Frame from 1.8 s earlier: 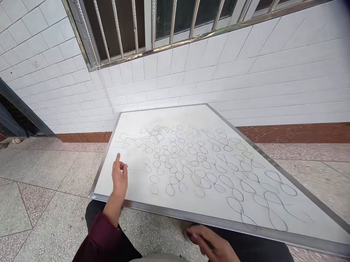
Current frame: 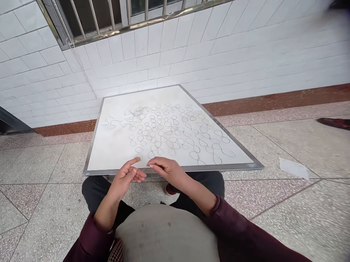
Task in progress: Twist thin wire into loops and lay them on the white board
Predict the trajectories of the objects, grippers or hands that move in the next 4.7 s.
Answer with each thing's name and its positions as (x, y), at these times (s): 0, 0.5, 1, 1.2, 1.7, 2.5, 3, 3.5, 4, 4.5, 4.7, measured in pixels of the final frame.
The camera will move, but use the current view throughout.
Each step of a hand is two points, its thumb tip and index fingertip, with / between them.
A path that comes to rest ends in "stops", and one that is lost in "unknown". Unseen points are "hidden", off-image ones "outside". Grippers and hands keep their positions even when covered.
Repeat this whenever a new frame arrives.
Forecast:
thin wire piece: (144, 168) (144, 171) (141, 172) (142, 177) (147, 175) (140, 172) (136, 174) (134, 166) (136, 166) (134, 168) (137, 168)
left hand: (135, 167)/(138, 158) (139, 171)/(130, 154) (138, 172)/(121, 152) (139, 175)/(131, 159) (139, 179)/(148, 169) (135, 174)/(137, 162) (133, 170)/(128, 156) (132, 168)/(120, 154) (138, 170)/(127, 156) (130, 165)/(122, 157) (133, 166)/(126, 157)
right hand: (151, 165)/(148, 169) (148, 165)/(147, 171) (142, 173)/(141, 180) (140, 179)/(141, 188) (146, 176)/(150, 183) (146, 176)/(143, 182) (144, 180)/(138, 181) (147, 177)/(137, 175) (149, 176)/(138, 173) (145, 170)/(141, 170) (150, 166)/(144, 170)

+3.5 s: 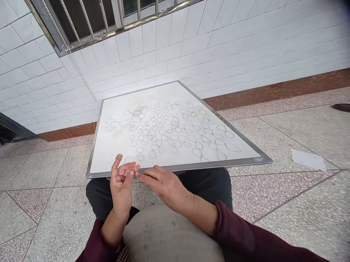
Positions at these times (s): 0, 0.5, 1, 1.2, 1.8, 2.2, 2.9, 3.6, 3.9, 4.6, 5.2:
thin wire piece: (134, 167) (136, 167) (134, 169) (137, 169) (138, 173) (140, 175) (140, 175) (142, 176) (140, 174) (141, 175) (143, 179)
left hand: (132, 170)/(120, 155) (137, 171)/(126, 158) (130, 166)/(122, 158) (132, 167)/(126, 158) (139, 176)/(129, 158) (143, 179)/(131, 159) (140, 176)/(134, 161) (140, 177)/(135, 163) (137, 173)/(131, 161) (139, 175)/(134, 162) (143, 180)/(139, 164)
right hand: (147, 177)/(138, 176) (149, 176)/(138, 174) (145, 170)/(141, 170) (150, 166)/(144, 170) (150, 179)/(144, 178) (151, 179)/(142, 181) (149, 177)/(146, 175) (151, 177)/(145, 177) (147, 174)/(145, 176) (148, 174)/(146, 179) (146, 179)/(143, 177)

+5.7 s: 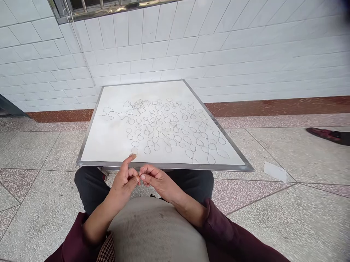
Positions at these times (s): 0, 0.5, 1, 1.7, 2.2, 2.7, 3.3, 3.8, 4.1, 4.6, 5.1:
thin wire piece: (138, 175) (139, 170) (140, 169) (143, 169) (143, 171) (142, 172) (142, 173) (140, 173) (140, 172) stops
left hand: (141, 175)/(135, 156) (143, 175)/(137, 156) (145, 179)/(138, 157) (144, 178)/(137, 156) (147, 179)/(139, 156) (140, 174)/(132, 153) (143, 176)/(135, 154) (139, 172)/(134, 155) (137, 171)/(135, 157) (137, 171)/(135, 158) (139, 168)/(137, 158)
right hand: (140, 174)/(141, 176) (142, 169)/(140, 168) (145, 167)/(140, 168) (149, 163)/(143, 162) (149, 167)/(145, 168) (148, 165)/(143, 166) (146, 167)/(143, 169) (142, 171)/(142, 173) (143, 169)/(143, 172) stops

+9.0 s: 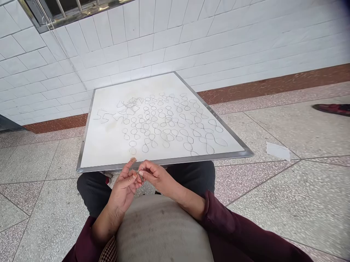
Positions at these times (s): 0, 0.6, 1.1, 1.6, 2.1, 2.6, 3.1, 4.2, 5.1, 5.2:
left hand: (137, 173)/(134, 158) (134, 172)/(130, 158) (137, 171)/(132, 161) (136, 170)/(131, 161) (132, 168)/(127, 160) (133, 168)/(127, 160) (134, 169)/(125, 158) (131, 168)/(124, 159) stops
right hand: (139, 171)/(140, 174) (139, 170)/(139, 173) (139, 170)/(138, 174) (138, 172)/(137, 167) (138, 170)/(138, 170) (141, 170)/(138, 172) (140, 171)/(139, 175) (138, 169)/(136, 174) (138, 171)/(135, 171) (138, 170)/(135, 171)

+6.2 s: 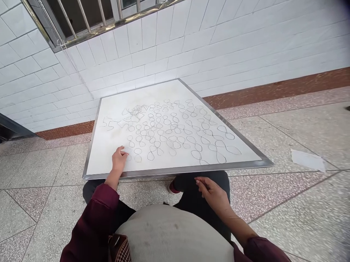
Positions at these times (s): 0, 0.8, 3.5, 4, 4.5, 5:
thin wire piece: (114, 122) (114, 122) (109, 133) (134, 165) (144, 166) (133, 166)
left hand: (127, 154)/(125, 147) (124, 158)/(123, 151) (107, 142)/(100, 137) (127, 165)/(121, 153) (117, 171)/(115, 161) (132, 174)/(133, 171)

